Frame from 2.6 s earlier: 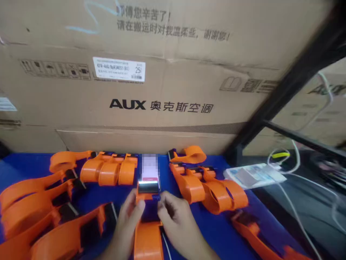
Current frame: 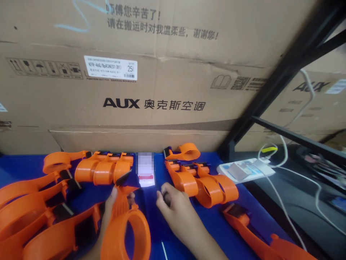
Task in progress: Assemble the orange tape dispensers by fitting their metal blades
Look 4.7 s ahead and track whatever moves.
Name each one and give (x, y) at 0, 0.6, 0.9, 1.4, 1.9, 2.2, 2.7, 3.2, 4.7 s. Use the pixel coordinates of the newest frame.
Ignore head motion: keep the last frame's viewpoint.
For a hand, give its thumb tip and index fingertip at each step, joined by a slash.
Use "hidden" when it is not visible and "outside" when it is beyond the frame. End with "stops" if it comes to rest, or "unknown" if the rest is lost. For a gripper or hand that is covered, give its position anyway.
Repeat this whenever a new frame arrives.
orange tape dispenser: (125, 220) (132, 225) (132, 225) (138, 224) (145, 229) (142, 234) (143, 235) (139, 232) (140, 237)
black blade cover: (124, 178) (134, 183) (135, 183) (140, 183) (145, 191) (143, 193) (143, 193) (139, 190) (142, 194)
left hand: (120, 185)/(130, 188) (128, 187)/(133, 197) (129, 187)/(132, 199) (135, 189)/(135, 198) (140, 199)/(143, 199) (144, 194)/(142, 202) (144, 193)/(141, 205) (138, 188)/(135, 210) (143, 195)/(143, 208)
right hand: (159, 192)/(161, 199) (169, 194)/(168, 189) (160, 208)/(159, 197) (166, 196)/(158, 181) (157, 202)/(153, 184) (154, 203)/(149, 188) (153, 203)/(147, 193) (154, 202)/(147, 182) (153, 206)/(151, 191)

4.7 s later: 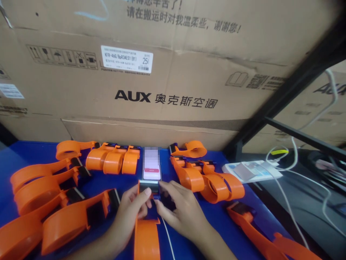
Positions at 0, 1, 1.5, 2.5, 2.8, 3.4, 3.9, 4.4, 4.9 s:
orange tape dispenser: (146, 225) (140, 228) (142, 231) (145, 233) (138, 227) (140, 231) (143, 233) (144, 238) (144, 236)
black blade cover: (149, 186) (148, 188) (146, 188) (154, 192) (158, 184) (159, 191) (158, 189) (160, 190) hidden
metal blade: hidden hidden hidden (142, 180) (134, 175) (137, 178) (141, 179) (146, 182) (147, 185)
left hand: (150, 187)/(149, 199) (145, 185)/(146, 205) (147, 185)/(148, 196) (145, 183)/(148, 188) (134, 178)/(140, 189) (137, 182)/(141, 190) (141, 184)/(144, 189) (146, 187)/(149, 192) (148, 188)/(150, 191)
right hand: (159, 198)/(157, 184) (169, 193)/(162, 194) (173, 210)/(167, 203) (156, 195)/(149, 185) (161, 189)/(158, 183) (161, 196)/(161, 191) (163, 193)/(161, 191) (166, 195)/(159, 189) (159, 190)/(156, 183)

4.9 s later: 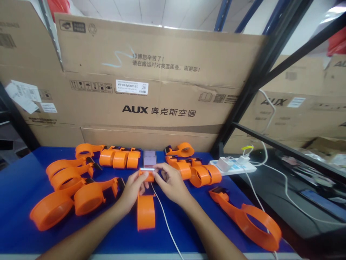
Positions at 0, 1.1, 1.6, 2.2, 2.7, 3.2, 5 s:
orange tape dispenser: (145, 202) (141, 200) (139, 200) (146, 221) (148, 216) (147, 218) hidden
metal blade: (147, 170) (162, 162) hidden hidden (146, 182) (146, 182) hidden
left hand: (147, 172)/(149, 177) (141, 167)/(141, 176) (140, 166)/(141, 176) (157, 196)/(153, 190) (151, 186)/(151, 181) (151, 181)/(151, 180) unknown
right hand: (155, 171)/(153, 168) (167, 162)/(167, 165) (150, 183)/(147, 184) (163, 167)/(159, 167) (179, 162)/(184, 156) (181, 160)/(184, 158) (135, 226)/(125, 212)

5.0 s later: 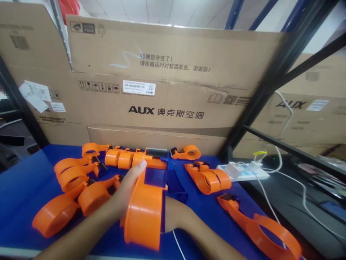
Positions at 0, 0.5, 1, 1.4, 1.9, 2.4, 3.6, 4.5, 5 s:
orange tape dispenser: hidden hidden (159, 188) (162, 190) (157, 193) (157, 193) (155, 197) (157, 198) (159, 200)
black blade cover: hidden hidden (160, 153) (161, 162) (158, 166) (157, 166) (155, 165) (157, 168) (159, 170)
blue plastic side plate: hidden hidden (169, 175) (167, 178) (164, 182) (164, 182) (180, 172) hidden hidden
orange tape dispenser: (98, 194) (95, 189) (92, 185) stops

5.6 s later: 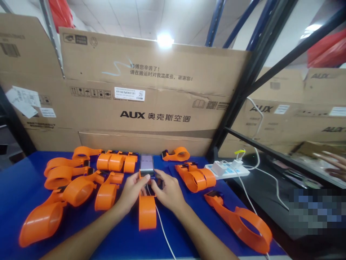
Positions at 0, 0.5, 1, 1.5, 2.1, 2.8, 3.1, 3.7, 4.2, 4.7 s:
orange tape dispenser: (147, 201) (147, 206) (143, 199) (148, 202) (145, 204) (143, 206) (144, 206) (138, 200) (138, 200) (141, 203)
left hand: (150, 175)/(151, 174) (150, 176)/(150, 176) (146, 171)/(146, 176) (150, 174)/(151, 176) (150, 175)/(151, 175) (147, 173)/(149, 178) (147, 172)/(149, 181) (141, 168)/(146, 180) (142, 168)/(145, 177) (145, 170)/(146, 178)
right hand: (154, 180)/(152, 169) (154, 180)/(152, 179) (154, 180)/(151, 168) (156, 184)/(151, 171) (155, 186)/(151, 175) (154, 182)/(151, 179) (157, 178)/(154, 182) (165, 179)/(161, 178) (164, 176)/(160, 173) (164, 175)/(161, 174)

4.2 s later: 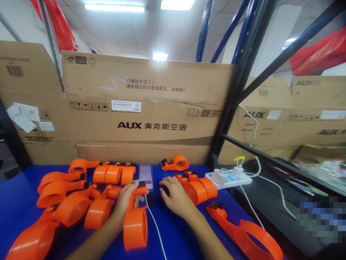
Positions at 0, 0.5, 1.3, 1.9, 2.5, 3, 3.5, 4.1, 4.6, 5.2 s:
orange tape dispenser: (135, 217) (138, 220) (140, 221) (138, 217) (138, 219) (138, 220) (140, 223) (142, 224) (139, 219) (131, 211)
black blade cover: (140, 183) (142, 186) (150, 189) (153, 194) (152, 198) (156, 198) hidden hidden hidden hidden
metal blade: hidden hidden (141, 184) (139, 181) (140, 182) (140, 183) (145, 185) (146, 185) (148, 182) (144, 194)
left hand: (139, 180)/(142, 190) (142, 182)/(143, 190) (145, 185)/(147, 188) (139, 181)/(142, 189) (140, 182)/(142, 189) (142, 183)/(144, 187) (146, 188)/(148, 188) (148, 189)/(150, 188) (144, 185)/(145, 188) (132, 177)/(134, 189)
right hand: (162, 188)/(158, 185) (162, 187)/(159, 185) (151, 192)/(146, 185) (154, 195)/(154, 192) (155, 200)/(151, 196) (161, 202)/(155, 195) (152, 190)/(149, 185) (152, 187)/(150, 188) (154, 183)/(153, 185) (151, 193)/(151, 196)

